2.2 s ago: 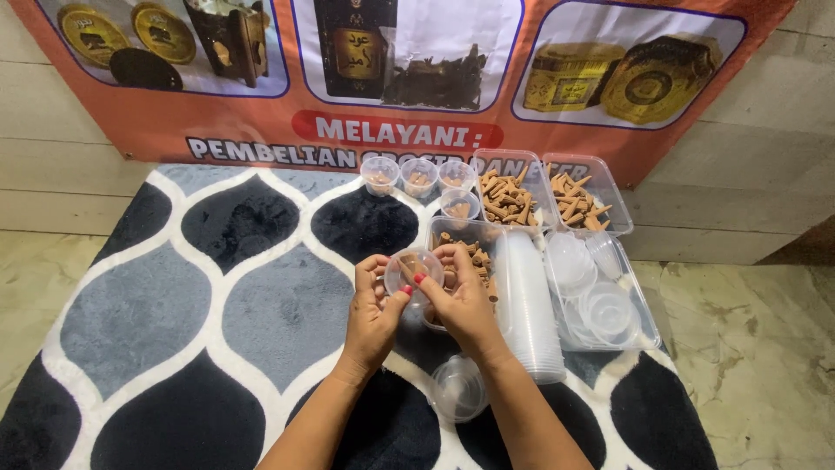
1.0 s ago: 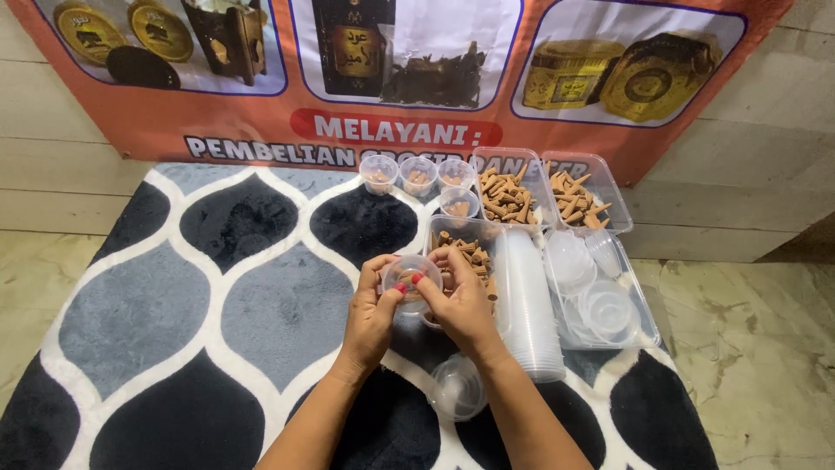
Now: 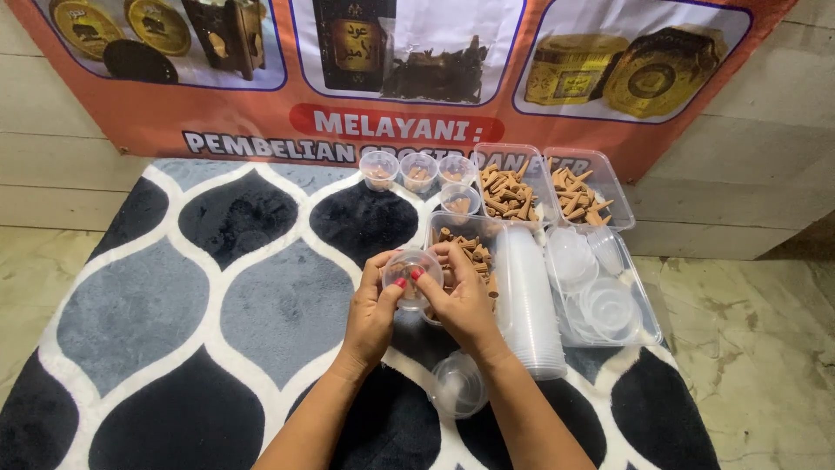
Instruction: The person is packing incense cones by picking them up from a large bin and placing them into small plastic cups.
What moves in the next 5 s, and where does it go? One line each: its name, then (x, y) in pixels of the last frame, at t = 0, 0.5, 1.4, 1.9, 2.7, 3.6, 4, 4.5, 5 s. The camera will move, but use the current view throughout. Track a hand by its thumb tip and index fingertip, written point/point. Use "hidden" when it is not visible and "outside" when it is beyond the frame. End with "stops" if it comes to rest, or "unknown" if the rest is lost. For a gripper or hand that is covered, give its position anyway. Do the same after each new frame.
left hand: (399, 281)/(400, 254) (405, 282)/(396, 254) (415, 290)/(402, 252) (409, 285)/(400, 258) (394, 275)/(413, 254) (419, 300)/(386, 261) (393, 284)/(386, 261) (395, 280)/(386, 256) (403, 286)/(390, 257)

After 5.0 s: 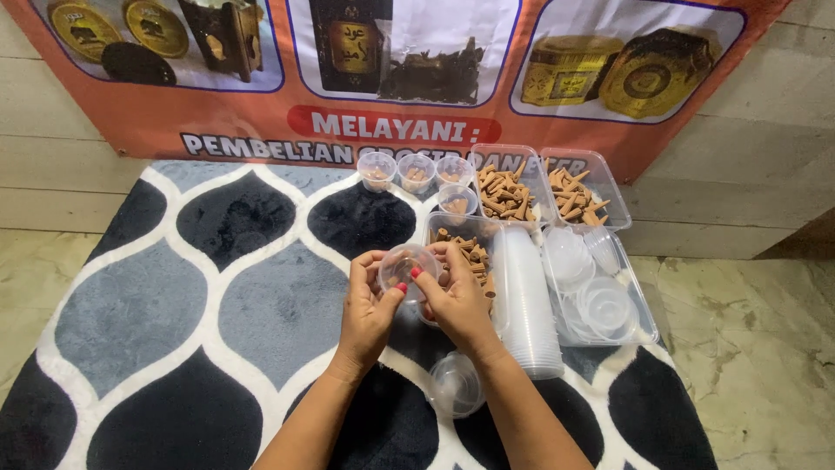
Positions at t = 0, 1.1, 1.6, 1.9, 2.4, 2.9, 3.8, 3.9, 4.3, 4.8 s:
left hand: (401, 286)/(387, 257) (418, 298)/(391, 256) (404, 284)/(394, 257) (404, 286)/(386, 263) (406, 295)/(388, 263) (407, 295)/(394, 253) (387, 276)/(396, 257) stops
right hand: (416, 276)/(419, 259) (418, 266)/(421, 255) (431, 258)/(419, 253) (430, 260)/(426, 251) (423, 264)/(424, 255) (414, 268)/(414, 255) (412, 268)/(418, 253) (417, 270)/(418, 260) (407, 276)/(415, 259) (419, 265)/(430, 251)

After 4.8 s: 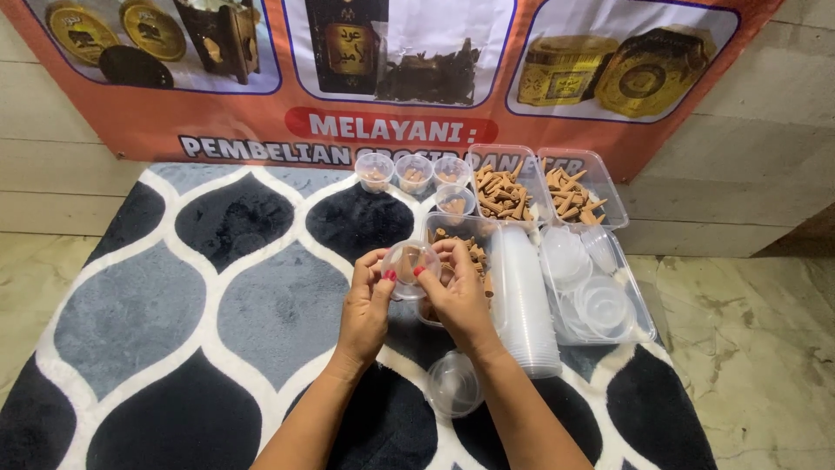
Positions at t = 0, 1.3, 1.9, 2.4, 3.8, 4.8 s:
left hand: (390, 275)/(390, 255) (406, 289)/(387, 254) (398, 283)/(389, 256) (397, 283)/(397, 251) (400, 282)/(394, 254) (409, 288)/(395, 254)

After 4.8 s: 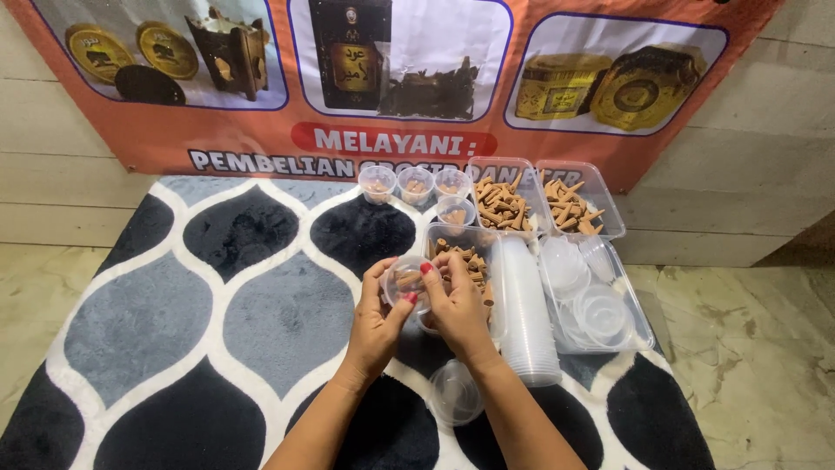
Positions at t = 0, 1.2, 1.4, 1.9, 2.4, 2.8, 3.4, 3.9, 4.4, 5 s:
left hand: (411, 297)/(397, 263) (398, 290)/(394, 271) (403, 294)/(393, 266) (409, 298)/(392, 266) (411, 300)/(391, 263) (396, 287)/(398, 267) (394, 286)/(394, 272) stops
right hand: (423, 266)/(426, 270) (409, 281)/(420, 264) (412, 276)/(419, 261) (417, 274)/(432, 274) (417, 272)/(410, 259) (404, 281)/(404, 264) (406, 282)/(411, 259) (421, 270)/(413, 261) (418, 270)/(404, 260) (417, 304)/(406, 260)

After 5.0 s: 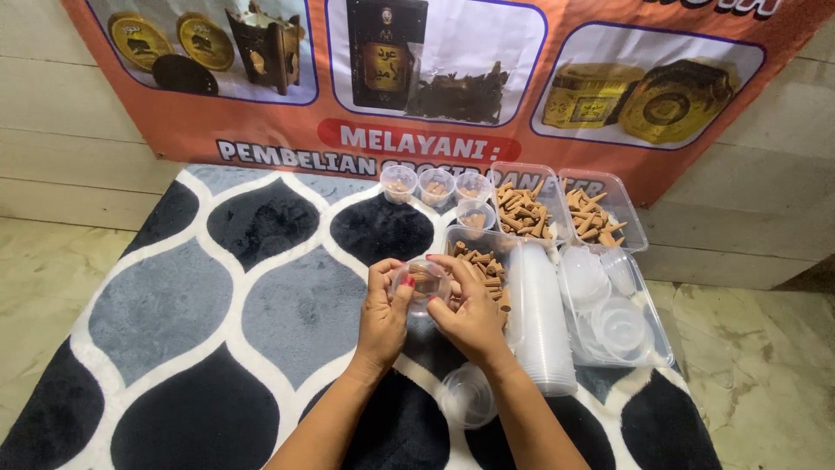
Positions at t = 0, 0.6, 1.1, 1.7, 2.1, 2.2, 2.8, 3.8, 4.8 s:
left hand: (409, 280)/(405, 267) (426, 297)/(403, 270) (425, 302)/(403, 267) (417, 287)/(400, 263) (405, 276)/(411, 262) (424, 291)/(408, 257) (400, 272)/(400, 264) (434, 294)/(404, 260) (400, 272)/(411, 253)
right hand: (435, 304)/(426, 260) (435, 277)/(449, 272) (439, 278)/(438, 273) (439, 282)/(444, 269) (440, 275)/(441, 274) (445, 272)/(445, 272) (426, 286)/(437, 274) (437, 278)/(430, 251) (435, 280)/(438, 266)

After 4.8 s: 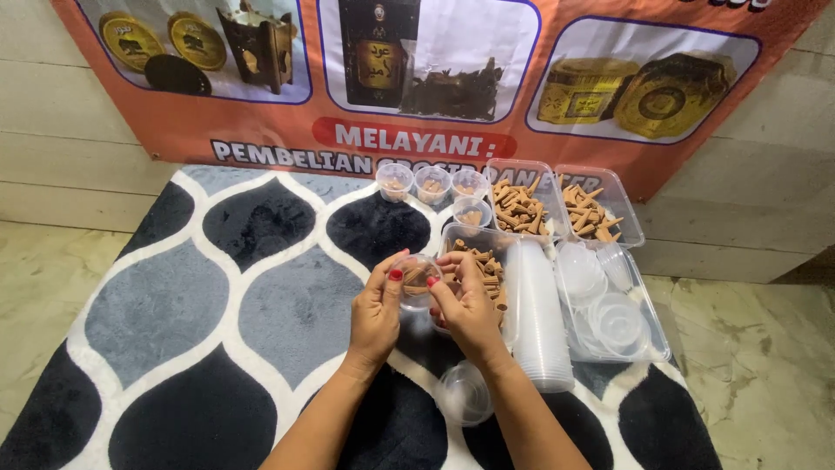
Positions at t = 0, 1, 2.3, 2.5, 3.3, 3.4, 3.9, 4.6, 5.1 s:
left hand: (395, 271)/(407, 252) (429, 293)/(402, 254) (410, 285)/(401, 265) (409, 281)/(406, 259) (411, 284)/(404, 262) (412, 283)/(407, 260) (405, 279)/(406, 254) (425, 296)/(402, 262) (427, 293)/(404, 263)

